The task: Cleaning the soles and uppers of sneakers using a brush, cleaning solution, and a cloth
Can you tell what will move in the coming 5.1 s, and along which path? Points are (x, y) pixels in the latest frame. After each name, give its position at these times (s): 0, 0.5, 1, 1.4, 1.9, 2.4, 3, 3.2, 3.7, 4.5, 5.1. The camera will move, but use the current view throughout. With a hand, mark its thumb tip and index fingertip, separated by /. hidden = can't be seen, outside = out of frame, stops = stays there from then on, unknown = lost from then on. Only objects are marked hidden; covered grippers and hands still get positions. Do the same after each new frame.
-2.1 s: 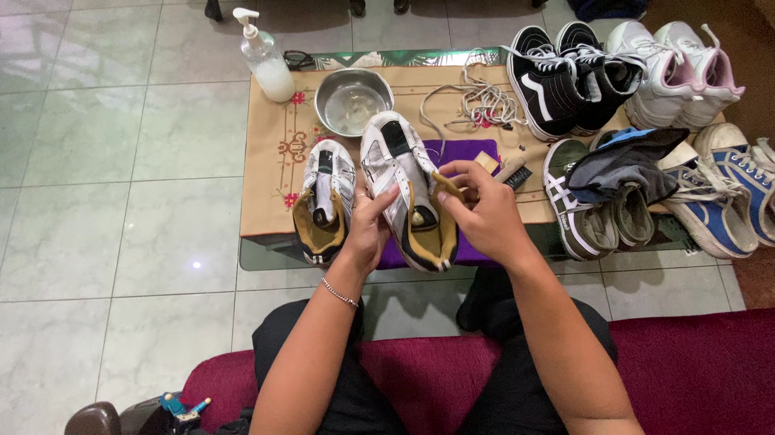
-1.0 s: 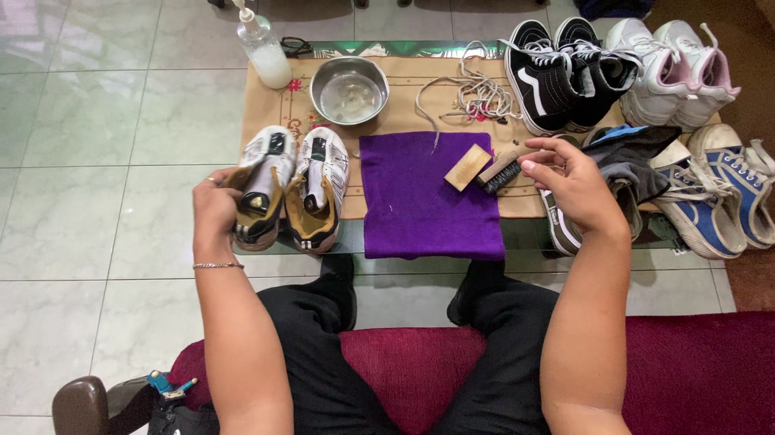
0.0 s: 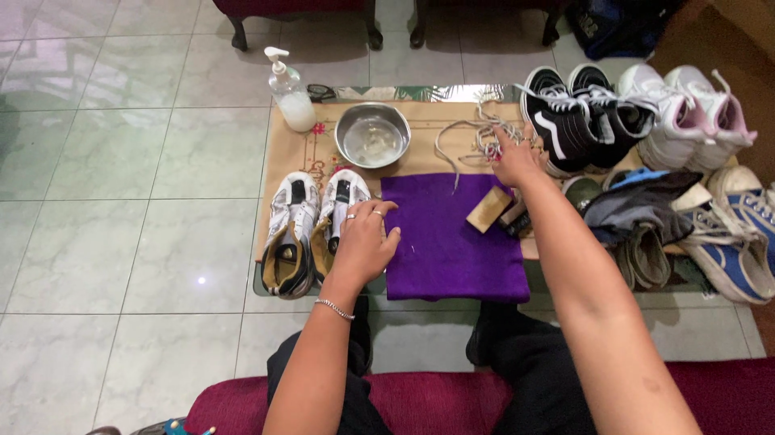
white shoelace: (494, 138) (494, 124) (506, 246) (607, 242) (511, 277) (451, 255) (468, 232) (411, 225) (296, 214) (323, 237) (356, 230)
white shoelace: (466, 135) (463, 141) (431, 205) stops
left hand: (398, 232)/(398, 207) (403, 228)/(406, 204) (489, 259)/(474, 196) (467, 247)/(465, 263) (524, 313)/(514, 315) (400, 244)/(394, 268) (449, 242)/(460, 230) (402, 221)/(411, 213) (300, 217)/(305, 210) (326, 248)/(304, 231) (347, 251)/(339, 223)
right hand: (492, 162)/(495, 129) (502, 108)/(500, 105) (544, 195)/(533, 209) outside (497, 356)/(454, 233) (511, 252)/(495, 250) (522, 241)/(513, 240) (450, 241)/(438, 239) (511, 210)/(506, 190) (367, 266)/(346, 234) (374, 243)/(357, 199)

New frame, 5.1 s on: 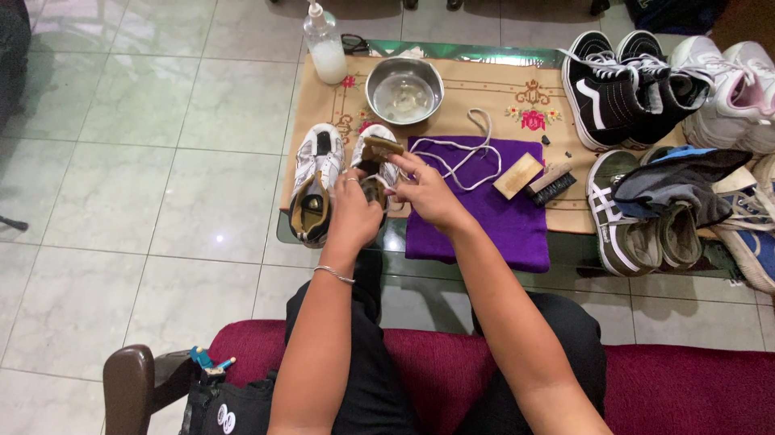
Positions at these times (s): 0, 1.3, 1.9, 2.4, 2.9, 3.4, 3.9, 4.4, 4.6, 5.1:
white sneaker with mustard lining: (372, 175) (364, 192) (374, 209) (389, 209) stops
white shoelace: (460, 157) (460, 157) (460, 157) (460, 157) (460, 157) (460, 157) (460, 157) (460, 157) (458, 165) (521, 241)
left hand: (369, 205)/(363, 177) (368, 224)/(363, 223) (372, 207)/(387, 171) (379, 225)/(378, 186) (372, 207)/(381, 161) (375, 216)/(373, 187) (397, 201)/(380, 164) (393, 185)/(397, 176) (405, 191)/(413, 180) (517, 232)/(513, 248)
right hand: (396, 199)/(383, 154) (385, 241)/(377, 220) (417, 234)/(408, 212) unknown

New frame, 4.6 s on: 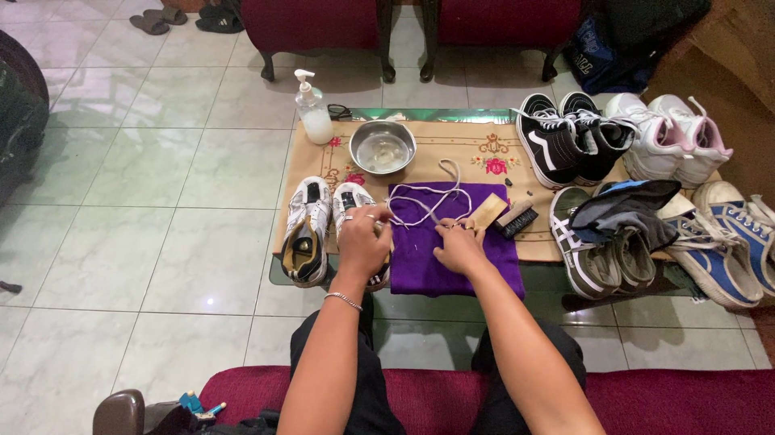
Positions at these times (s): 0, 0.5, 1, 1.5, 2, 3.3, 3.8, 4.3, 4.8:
white shoelace: (431, 202) (461, 241) (520, 247) (500, 312) (439, 293) (397, 293) hidden hidden hidden
left hand: (388, 228)/(393, 218) (486, 256)/(484, 271) (490, 252)/(502, 256) (460, 296)/(478, 296) (433, 278)/(435, 287) (378, 252)/(400, 249) (294, 238)/(292, 246) (309, 254)/(300, 214) (297, 223)/(302, 221)
right hand: (437, 251)/(435, 230) (523, 223)/(541, 217) (438, 271)/(439, 229) (461, 287)/(466, 288) (478, 241)/(490, 242) (395, 292)/(400, 285) (498, 229)/(492, 235) (465, 242)/(466, 244) (461, 247)/(462, 245)

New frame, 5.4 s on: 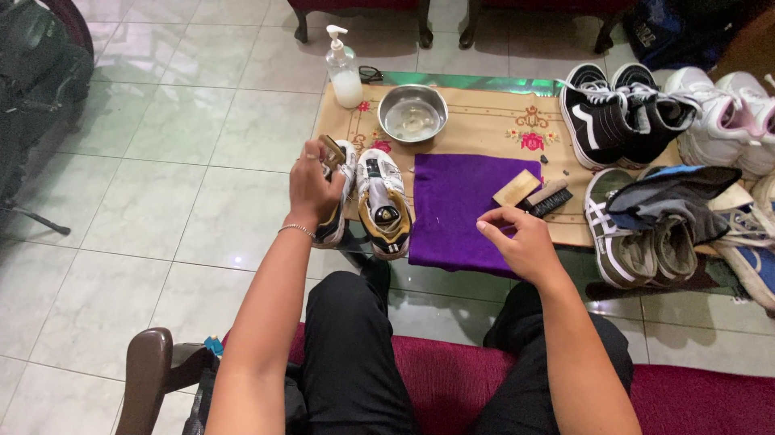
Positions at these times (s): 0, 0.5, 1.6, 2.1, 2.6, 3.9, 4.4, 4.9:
blue and grey cloth: (670, 201) (670, 201) (670, 201) (672, 195) (686, 184) stops
left hand: (334, 173)/(324, 158) (327, 203)/(332, 197) (330, 214)/(325, 217) (307, 190)/(315, 151) (321, 213)/(279, 171) (312, 187)/(310, 126) (304, 203)/(307, 193) (328, 211)/(323, 211)
right hand: (479, 226)/(480, 220) (466, 240)/(464, 230) (615, 202)/(628, 193) (629, 215)/(630, 205) (665, 197)/(673, 186) (644, 194)/(652, 185) (642, 195)/(649, 186) (638, 194)/(644, 185)

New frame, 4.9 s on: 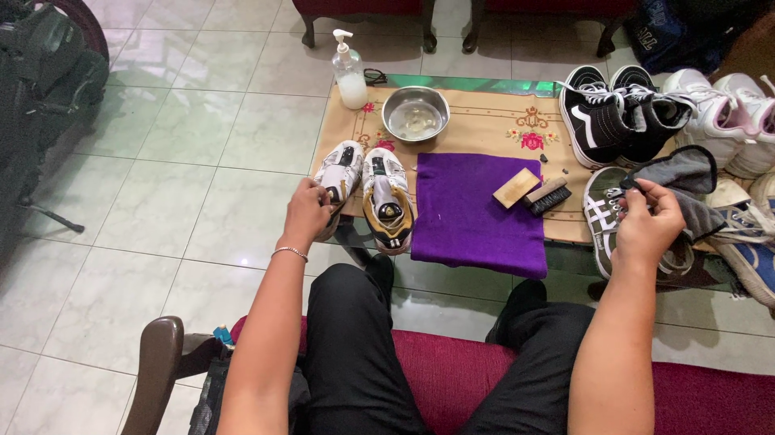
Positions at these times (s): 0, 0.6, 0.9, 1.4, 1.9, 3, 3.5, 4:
blue and grey cloth: (681, 181) (683, 182) (686, 180) (614, 237) (603, 281) (521, 228) (445, 228) (437, 204)
left hand: (332, 207)/(327, 207) (329, 199)/(328, 188) (334, 218)/(332, 186) (333, 213)/(296, 184) (380, 214)/(322, 204) (377, 215)/(365, 186) (458, 208)/(463, 202) (440, 186)/(450, 177)
right hand: (633, 189)/(639, 180) (627, 189)/(631, 180) (646, 186)/(656, 177) outside (737, 225)/(764, 199) (554, 212)/(558, 194) unknown

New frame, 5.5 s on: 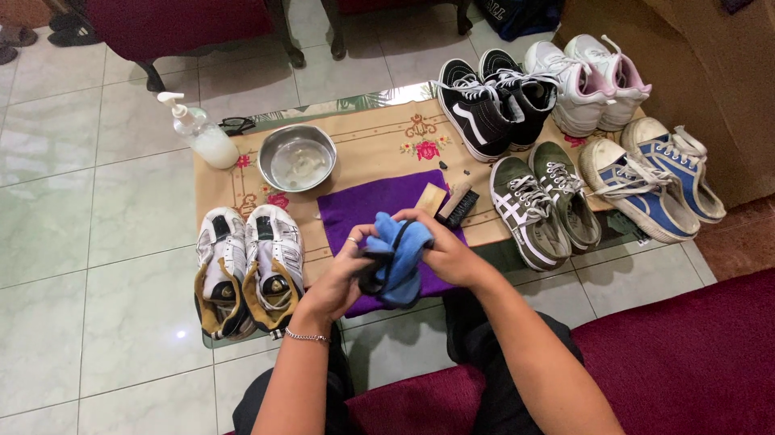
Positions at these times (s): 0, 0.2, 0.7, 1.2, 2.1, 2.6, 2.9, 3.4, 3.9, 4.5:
blue and grey cloth: (394, 256) (361, 237) (335, 225) (330, 225) (342, 220) (390, 174) (419, 144) stops
black-bristled brush: (458, 205) (458, 206) (458, 198) (479, 181) stops
light wooden block brush: (430, 201) (430, 201) (430, 201) (425, 211) (454, 166) stops
blue and cream sneaker: (636, 191) (636, 191) (636, 191) (636, 191) (632, 191) (628, 191) (632, 186) (610, 113) (325, 199) (323, 221)
left hand: (382, 258)/(378, 235) (363, 244)/(337, 226) (339, 228)/(310, 218) (335, 229)/(308, 218) (347, 224)/(322, 214) (399, 185)/(376, 169) (434, 202)/(433, 172) (416, 210)/(423, 192) (325, 208)/(355, 187) (334, 212)/(364, 194)
right hand: (421, 254)/(395, 218) (452, 231)/(452, 194) (458, 218)/(453, 179) (423, 235)/(421, 190) (652, 239)/(676, 214) (633, 236)/(661, 229) (639, 226)/(663, 225) (652, 183)/(640, 176) (410, 243)/(435, 233) (397, 250)/(402, 241)

